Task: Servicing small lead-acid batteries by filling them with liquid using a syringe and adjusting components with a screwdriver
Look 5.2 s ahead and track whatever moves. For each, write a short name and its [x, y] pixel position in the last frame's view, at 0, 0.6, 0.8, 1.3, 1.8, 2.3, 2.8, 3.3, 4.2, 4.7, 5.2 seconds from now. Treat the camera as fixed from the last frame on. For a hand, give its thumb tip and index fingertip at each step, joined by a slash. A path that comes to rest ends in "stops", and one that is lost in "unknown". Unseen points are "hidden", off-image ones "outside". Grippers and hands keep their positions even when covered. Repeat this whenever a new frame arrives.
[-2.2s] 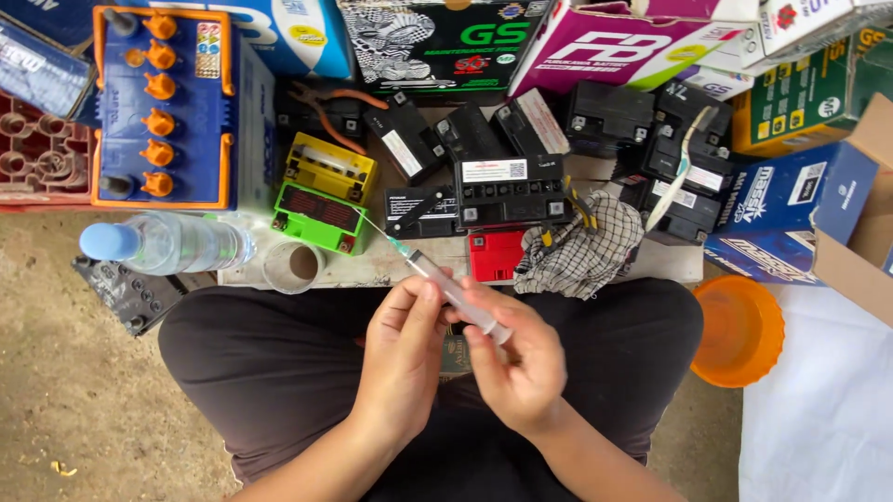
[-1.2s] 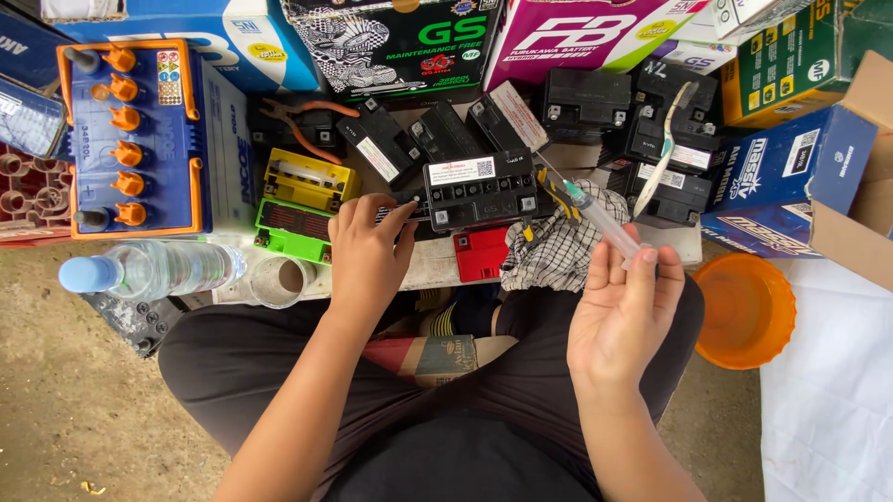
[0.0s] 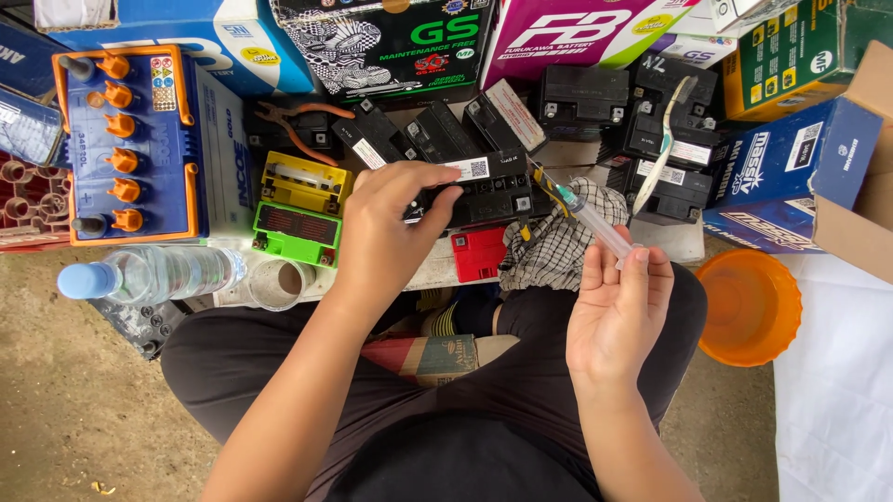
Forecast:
left hand: [454, 190]/[459, 175] [482, 196]/[493, 153] [472, 183]/[482, 155] [471, 193]/[477, 184] [480, 190]/[484, 181] [483, 186]/[489, 180] [473, 189]/[487, 181] [471, 188]/[478, 178] [469, 191]/[475, 178] [465, 198]/[469, 185] [464, 196]/[464, 189]

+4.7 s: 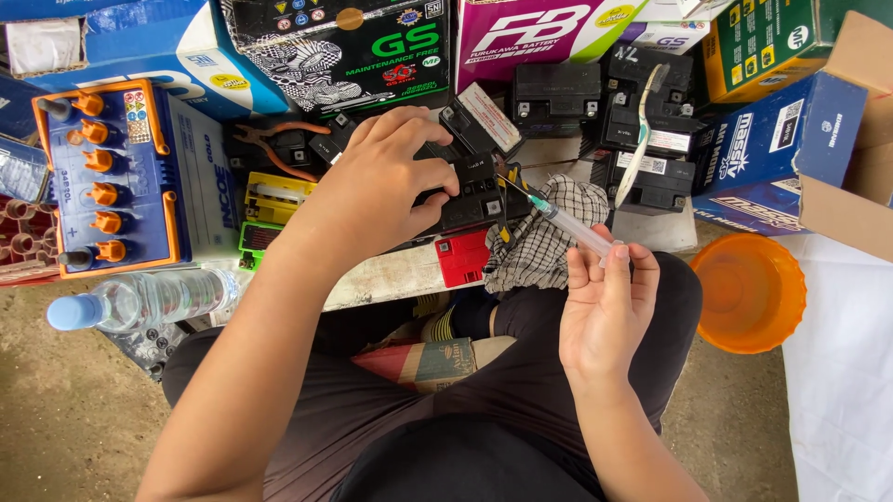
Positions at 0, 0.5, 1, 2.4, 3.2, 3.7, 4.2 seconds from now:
clear plastic syringe with needle: [575, 229] [576, 231] [575, 230] [576, 232] [575, 231] [573, 231] [495, 276]
left hand: [439, 202]/[440, 189] [437, 201]/[436, 194] [440, 200]/[436, 188] [444, 195]/[452, 184] [434, 199]/[450, 199] [435, 198]/[451, 185] [462, 327]/[452, 287]
right hand: [628, 246]/[634, 249] [626, 247]/[633, 250] [625, 249]/[631, 252] [627, 249]/[634, 252] [626, 249]/[633, 252] [620, 245]/[622, 247] [538, 294]/[534, 280]

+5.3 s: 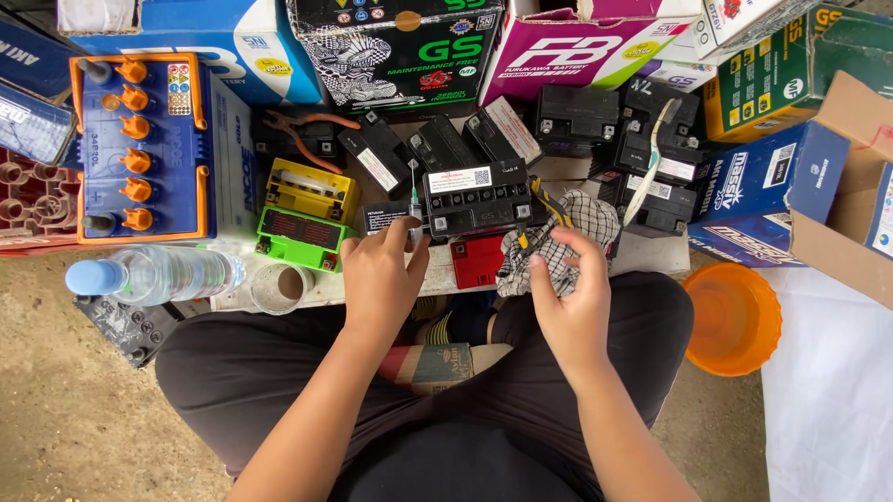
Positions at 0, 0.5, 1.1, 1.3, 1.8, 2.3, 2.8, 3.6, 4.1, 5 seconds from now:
yellow and black cutting pliers: [544, 209] [544, 209] [545, 200] [544, 199] [586, 202] [577, 214] [535, 227] [518, 206] [511, 198] [520, 204]
left hand: [427, 238]/[418, 224] [429, 241]/[423, 223] [423, 242]/[431, 218] [433, 243]/[431, 215] [427, 243]/[425, 204] [410, 233]/[400, 189] [444, 262]/[431, 209] [459, 225]/[448, 168] stops
right hand: [534, 256]/[555, 232] [508, 249]/[552, 198] [509, 232]/[549, 182] [510, 233]/[550, 179] [562, 228]/[608, 182] [593, 229]/[590, 195] [522, 237]/[528, 194] [510, 220]/[506, 181] [509, 211]/[502, 174] [515, 215]/[511, 177]

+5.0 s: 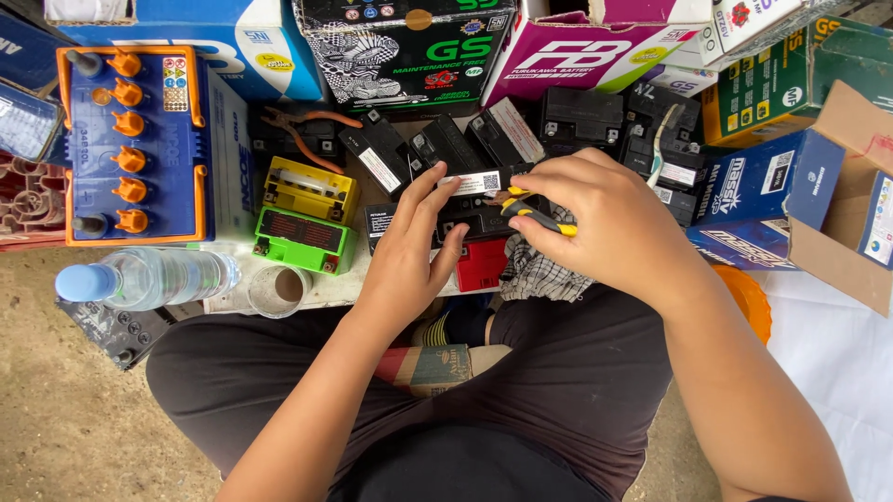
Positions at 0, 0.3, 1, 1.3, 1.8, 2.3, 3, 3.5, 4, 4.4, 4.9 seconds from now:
yellow and black cutting pliers: [526, 209] [527, 216] [524, 219] [522, 221] [524, 226] [518, 238] [572, 204] [561, 200] [544, 208] stops
left hand: [462, 231]/[455, 179] [462, 231]/[461, 193] [461, 231]/[475, 200] [465, 230]/[477, 198] [469, 220]/[484, 193] [475, 218]/[480, 205] [351, 221]/[346, 218] [321, 239]/[316, 232] [345, 240]/[339, 233] [379, 237]/[376, 227] [391, 233]/[388, 221]
right hand: [521, 221]/[518, 183] [518, 225]/[512, 188] [517, 225]/[511, 189] [515, 229]/[516, 191] [509, 227]/[512, 192] [503, 243]/[510, 206] [556, 223]/[590, 187] [545, 207]/[565, 186] [548, 215]/[549, 188] stops

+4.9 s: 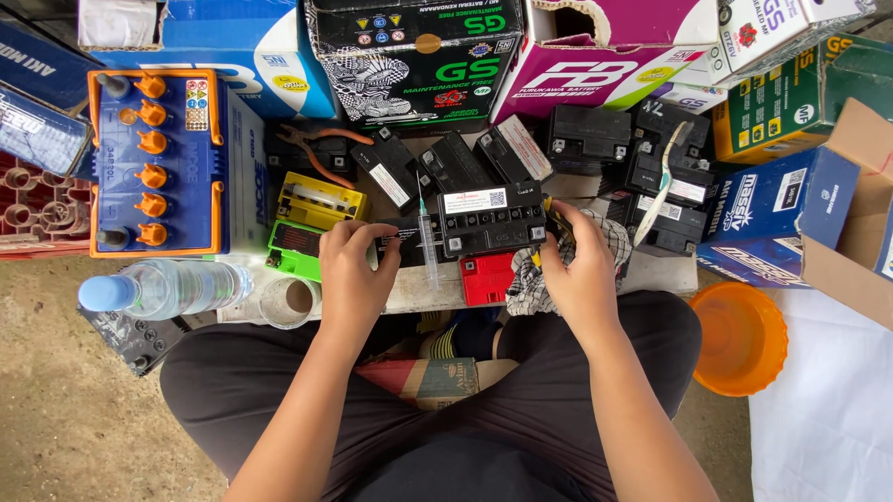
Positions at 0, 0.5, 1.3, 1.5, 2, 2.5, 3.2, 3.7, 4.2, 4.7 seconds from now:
clear plastic syringe with needle: [428, 248] [428, 248] [424, 237] [424, 237] [427, 240] [421, 257] [453, 339] [506, 357] [605, 347] [673, 245]
left hand: [396, 244]/[394, 233] [398, 249]/[396, 237] [390, 262]/[395, 247] [401, 263]/[404, 247] [420, 281]/[429, 265] [419, 333]/[419, 297] [447, 425]/[428, 407] [482, 457]/[470, 432] [466, 376]/[468, 339] [460, 347]/[466, 306]
right hand: [549, 236]/[556, 200] [590, 253]/[600, 232] [420, 301]/[424, 251] [421, 290]/[423, 250] [430, 282]/[428, 269] [432, 316]/[432, 298] [440, 373]/[443, 365] [476, 382]/[495, 370] [582, 356]/[620, 349] [662, 263]/[697, 228]

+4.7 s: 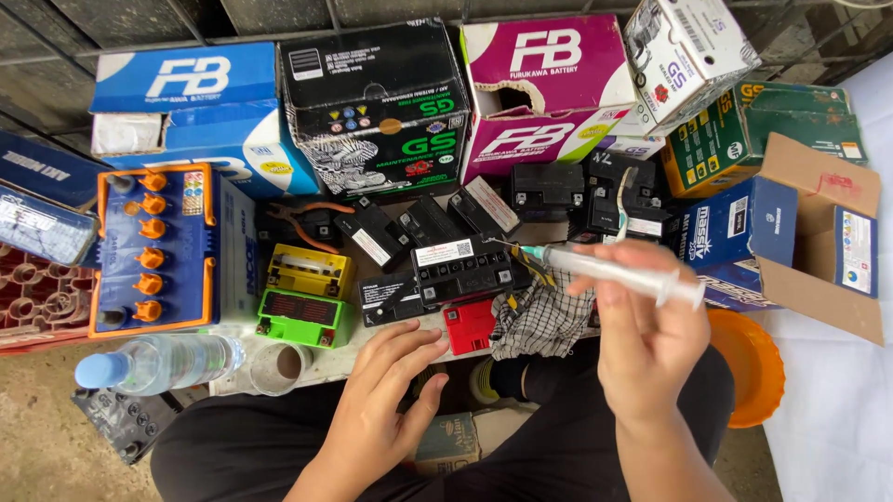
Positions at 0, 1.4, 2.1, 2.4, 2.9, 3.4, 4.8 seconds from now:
clear plastic syringe with needle: [607, 271] [470, 198] [484, 195] [483, 195] [482, 195] [478, 199] [478, 217]
left hand: [445, 384]/[446, 344] [452, 258]/[461, 215] [468, 241]/[479, 215] [466, 240]/[479, 215] [465, 241]/[478, 217] [463, 246]/[474, 225] [470, 254]/[476, 234]
right hand: [602, 287]/[623, 255] [463, 213]/[453, 170] [476, 209]/[467, 176] [475, 211]/[464, 179] [474, 211]/[463, 179] [470, 216]/[463, 192] [479, 213]/[471, 196]

